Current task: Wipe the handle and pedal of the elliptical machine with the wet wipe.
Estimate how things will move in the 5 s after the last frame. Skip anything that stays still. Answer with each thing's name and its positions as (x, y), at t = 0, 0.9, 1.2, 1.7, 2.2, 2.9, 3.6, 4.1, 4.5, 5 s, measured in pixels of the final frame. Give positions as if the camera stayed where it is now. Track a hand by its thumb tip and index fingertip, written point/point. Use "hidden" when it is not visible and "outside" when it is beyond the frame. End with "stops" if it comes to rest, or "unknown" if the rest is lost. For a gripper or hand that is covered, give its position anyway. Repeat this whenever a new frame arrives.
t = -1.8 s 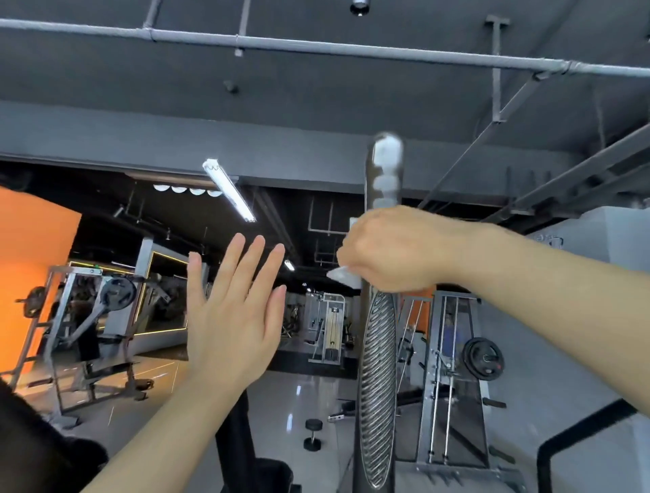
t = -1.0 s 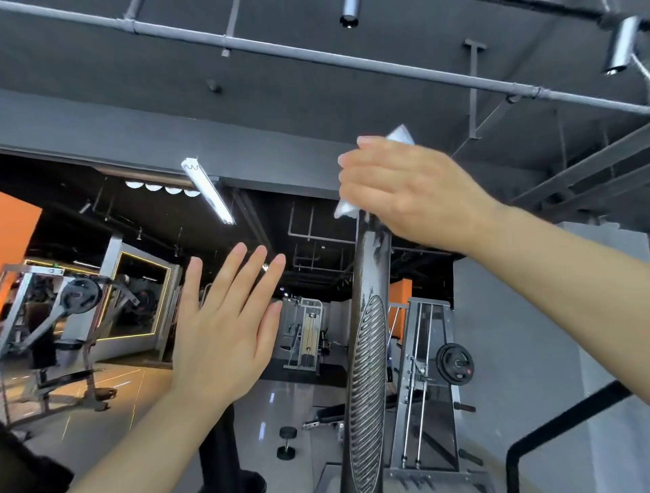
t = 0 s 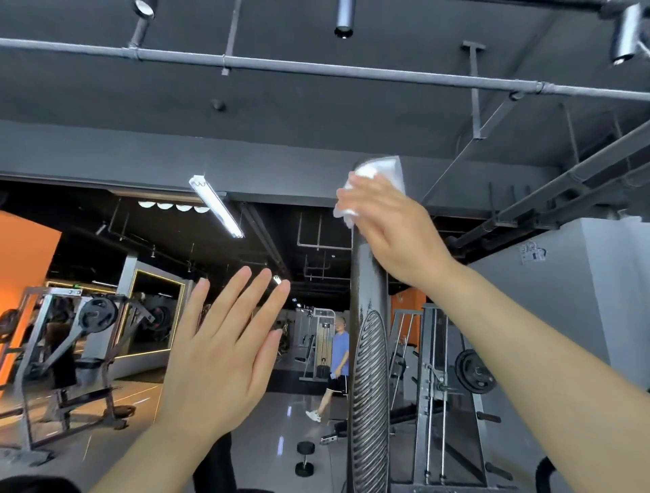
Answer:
white wet wipe: (373, 181) outside (353, 437) (415, 421) (390, 462) (371, 481) (382, 314) (415, 339) (409, 288) (387, 208)
left hand: (271, 325)/(278, 280) outside/(257, 470) outside outside outside outside/(352, 476) (455, 392)/(415, 371) (408, 347)/(419, 327) (417, 267)/(425, 268) (426, 250)/(417, 242)
right hand: (361, 209)/(344, 208) outside (363, 471)/(337, 454) (431, 448)/(420, 407) outside/(384, 456) outside/(375, 469) (397, 300)/(390, 284) (420, 334)/(416, 323) (409, 274)/(405, 267) (383, 228)/(380, 204)

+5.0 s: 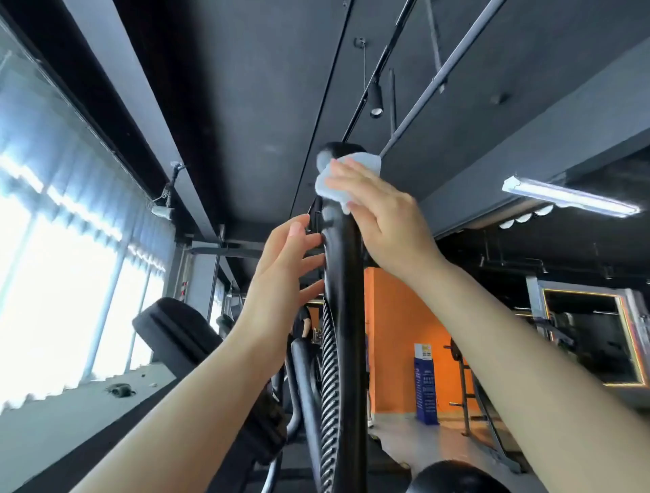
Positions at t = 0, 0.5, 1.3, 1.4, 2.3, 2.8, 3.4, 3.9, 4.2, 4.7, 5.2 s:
white wet wipe: (345, 178) (333, 154) (334, 321) (339, 400) outside outside outside outside (396, 472) outside (357, 225)
left hand: (303, 218)/(320, 208) (276, 263)/(305, 250) (257, 435)/(296, 395) (251, 446)/(289, 418) outside outside outside outside outside outside/(338, 476) (451, 312)/(361, 286)
right hand: (355, 198)/(330, 183) (341, 171)/(318, 165) (334, 356)/(315, 347) (337, 432)/(313, 421) outside outside outside outside/(350, 487) (397, 467)/(397, 424) outside (356, 246)/(341, 227)

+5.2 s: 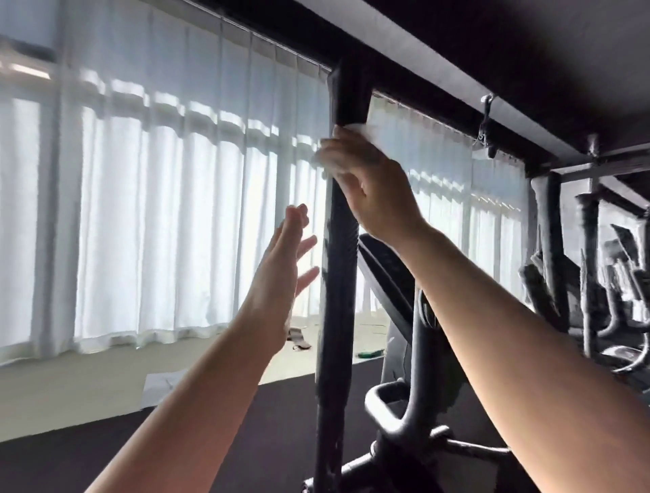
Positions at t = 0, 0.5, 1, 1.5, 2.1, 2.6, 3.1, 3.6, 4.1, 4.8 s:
white wet wipe: (341, 144) (371, 78) (349, 126) (378, 56) (369, 179) (365, 183) (339, 398) (346, 387) (404, 270) (410, 258)
left hand: (302, 211)/(312, 202) (338, 161)/(331, 163) (352, 177)/(341, 180) (372, 189)/(344, 167) (371, 193)/(353, 166) (322, 286)/(319, 274) (305, 329)/(311, 316) (342, 366)/(328, 343) (353, 342)/(316, 296) (448, 430)/(442, 386)
right hand: (339, 164)/(326, 154) (382, 81)/(368, 64) (353, 146)/(337, 139) (364, 71)/(354, 64) (378, 199)/(368, 168) (380, 203)/(366, 181) (357, 410)/(332, 392) (365, 402)/(344, 372) (414, 270)/(402, 271) (411, 270)/(412, 270)

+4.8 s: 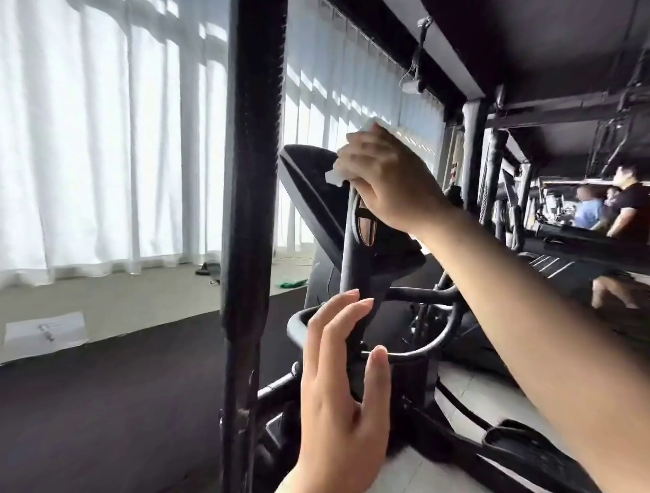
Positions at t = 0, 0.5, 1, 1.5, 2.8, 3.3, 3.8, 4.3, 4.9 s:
white wet wipe: (345, 163) (351, 323) (355, 223) (339, 383) (320, 315) (340, 311) (340, 325) (332, 331) (407, 228)
left hand: (384, 350)/(380, 302) (315, 347)/(316, 312) (329, 361)/(332, 322) (311, 411)/(313, 363) (325, 316)/(317, 292) (315, 314)/(315, 293) (304, 317)/(318, 311) (311, 308)/(305, 289) (355, 290)/(340, 269)
right hand: (347, 176)/(347, 179) (349, 340)/(335, 332) (355, 244)/(339, 232) (350, 401)/(338, 372) (317, 326)/(302, 313) (348, 319)/(330, 309) (342, 345)/(332, 342) (334, 343)/(321, 326) (405, 248)/(389, 226)

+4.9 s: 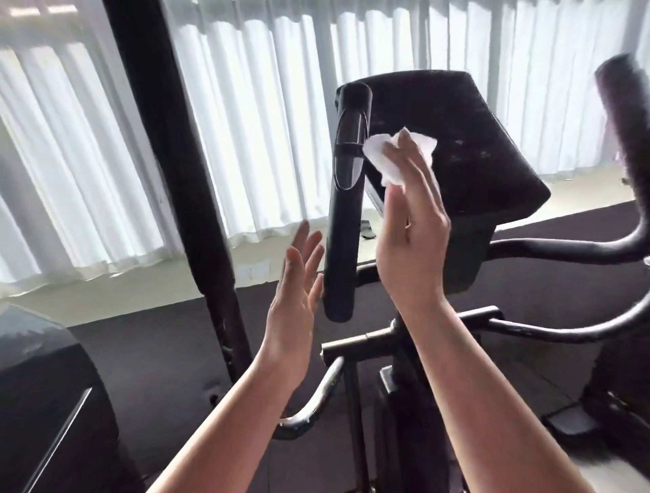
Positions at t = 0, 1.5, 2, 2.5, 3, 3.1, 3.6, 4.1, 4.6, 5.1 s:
white wet wipe: (396, 156) (345, 267) (329, 236) (340, 327) (356, 327) (354, 338) outside outside hidden hidden
left hand: (297, 241)/(315, 218) (265, 221)/(313, 213) (302, 341)/(301, 326) (284, 357)/(300, 342) (267, 383)/(292, 371) (280, 393)/(304, 383) (412, 465)/(437, 455) outside unknown
right hand: (390, 184)/(375, 158) (361, 285)/(341, 259) (323, 269)/(325, 263) (344, 334)/(340, 327) (357, 341)/(349, 327) (359, 356)/(353, 339) outside/(450, 488) outside unknown

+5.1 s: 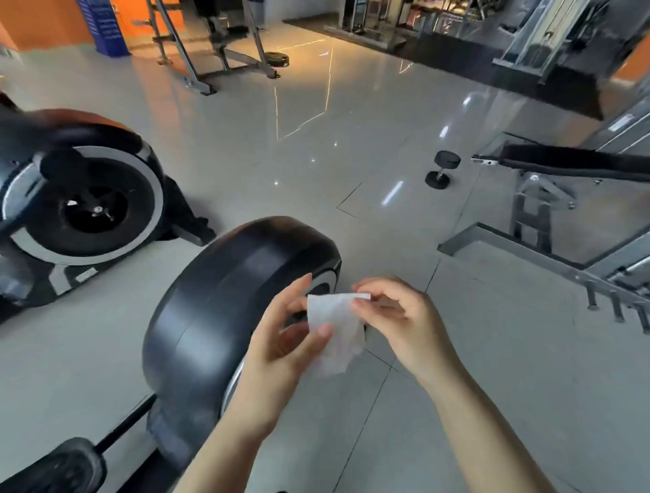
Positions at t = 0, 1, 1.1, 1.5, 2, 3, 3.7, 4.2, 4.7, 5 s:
white wet wipe: (336, 329) (430, 136) (430, 128) (412, 99) (315, 76) (172, 62) outside outside hidden hidden
left hand: (335, 326)/(319, 285) (418, 127)/(417, 133) (417, 120)/(418, 127) (409, 99)/(406, 106) (319, 83)/(315, 89) (176, 68)/(155, 57) outside outside unknown
right hand: (349, 304)/(353, 303) (441, 131)/(436, 121) (437, 126)/(436, 114) (410, 95)/(405, 82) (311, 73)/(305, 62) (163, 61)/(154, 53) outside outside unknown

